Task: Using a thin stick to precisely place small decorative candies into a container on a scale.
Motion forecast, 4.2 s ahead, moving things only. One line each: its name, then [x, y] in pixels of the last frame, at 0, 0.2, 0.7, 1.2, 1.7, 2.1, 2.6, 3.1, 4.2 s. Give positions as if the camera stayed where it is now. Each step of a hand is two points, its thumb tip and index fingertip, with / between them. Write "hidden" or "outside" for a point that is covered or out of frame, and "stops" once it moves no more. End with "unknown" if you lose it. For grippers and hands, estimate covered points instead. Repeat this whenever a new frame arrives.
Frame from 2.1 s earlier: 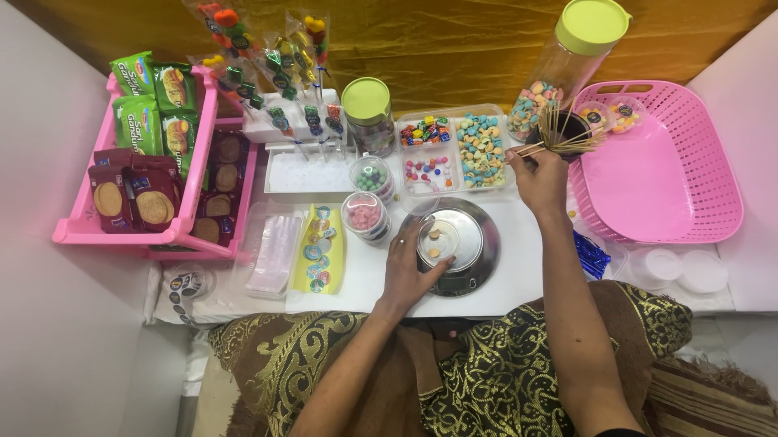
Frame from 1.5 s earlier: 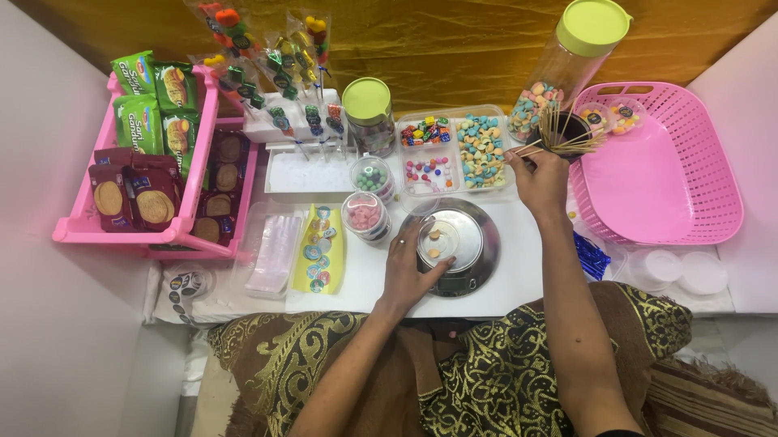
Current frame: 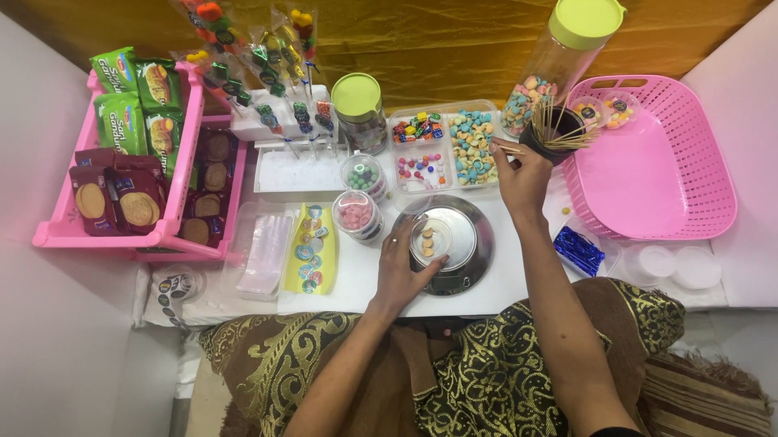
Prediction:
pair of thin wooden sticks: [501, 144] [495, 148] [492, 150] [489, 151] [517, 138] [471, 200] [511, 142] [518, 142] [462, 203]
right hand: [493, 149]/[493, 141] [486, 152]/[484, 145] [482, 153]/[479, 149] [480, 153]/[478, 150] [500, 143]/[496, 139] [475, 200]/[465, 197] [504, 146]/[503, 140] [512, 143]/[510, 140] [465, 204]/[457, 201]

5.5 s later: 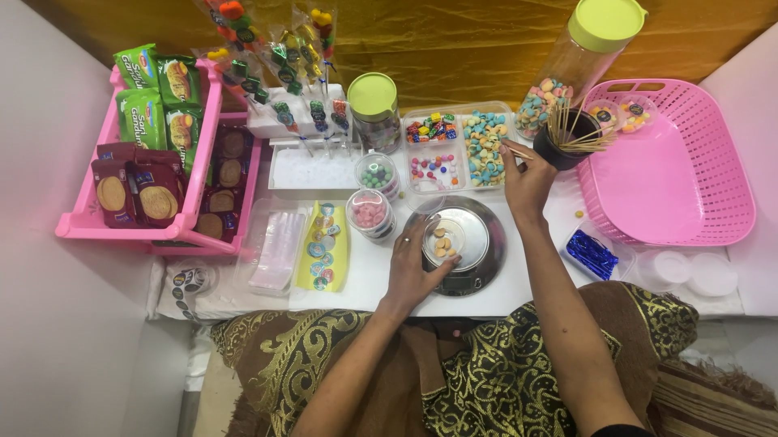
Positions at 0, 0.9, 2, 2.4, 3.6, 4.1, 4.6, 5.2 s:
pair of thin wooden sticks: [509, 148] [542, 140] [506, 148] [506, 151] [487, 205] [513, 150] [507, 149] [501, 155]
right hand: [504, 149]/[503, 142] [535, 139]/[530, 133] [498, 151]/[497, 141] [497, 152]/[495, 143] [493, 201]/[484, 196] [503, 152]/[501, 144] [501, 150]/[497, 143] [490, 154]/[486, 149]

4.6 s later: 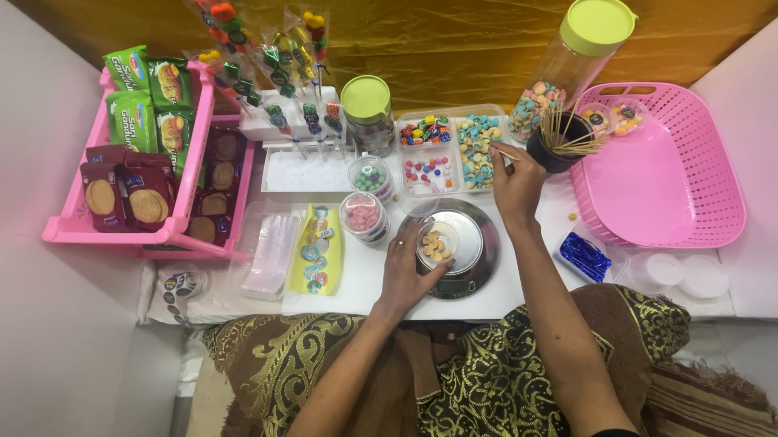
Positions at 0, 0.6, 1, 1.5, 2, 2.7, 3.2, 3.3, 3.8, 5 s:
pair of thin wooden sticks: [500, 149] [493, 156] [493, 157] [489, 156] [493, 155] [489, 189] [481, 191] [489, 186] [514, 145] [515, 146]
right hand: [493, 151]/[490, 144] [483, 155]/[479, 150] [484, 155]/[480, 152] [482, 156]/[478, 155] [485, 153]/[482, 154] [493, 186]/[487, 188] [486, 184]/[484, 187] [490, 177]/[489, 181] [502, 146]/[501, 141] [510, 145]/[507, 141]

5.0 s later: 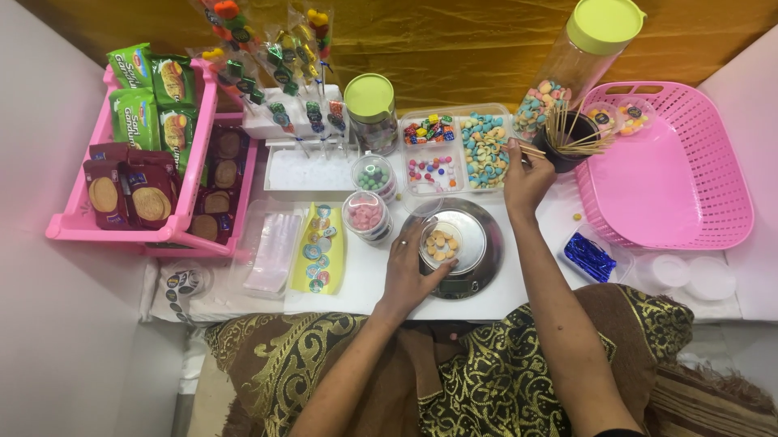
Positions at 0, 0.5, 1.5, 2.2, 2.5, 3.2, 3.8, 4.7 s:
pair of thin wooden sticks: [520, 147] [522, 149] [512, 152] [495, 200] [515, 164] [511, 148] [515, 148] [524, 146]
right hand: [516, 145]/[512, 142] [516, 145]/[511, 143] [506, 152]/[503, 146] [496, 202]/[487, 199] [500, 169]/[494, 161] [505, 148]/[503, 139] [511, 147]/[510, 138] [516, 145]/[513, 139]

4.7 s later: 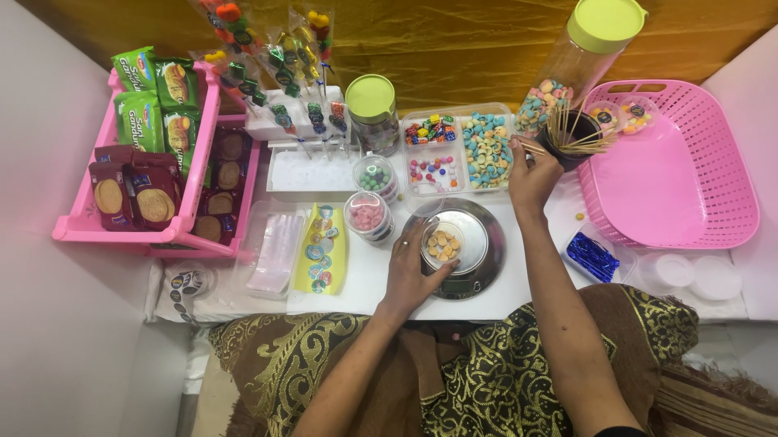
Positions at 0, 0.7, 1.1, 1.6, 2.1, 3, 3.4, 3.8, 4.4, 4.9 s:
pair of thin wooden sticks: [525, 144] [523, 147] [522, 146] [526, 145] [544, 153] [532, 147] [528, 148] [529, 147] [536, 141] [478, 213]
right hand: [516, 144]/[514, 138] [518, 145]/[517, 137] [517, 145]/[515, 137] [519, 143]/[516, 137] [528, 157]/[521, 151] [522, 140]/[526, 130] [524, 143]/[525, 134] [523, 143]/[522, 137] [526, 138]/[523, 131] [484, 216]/[474, 214]

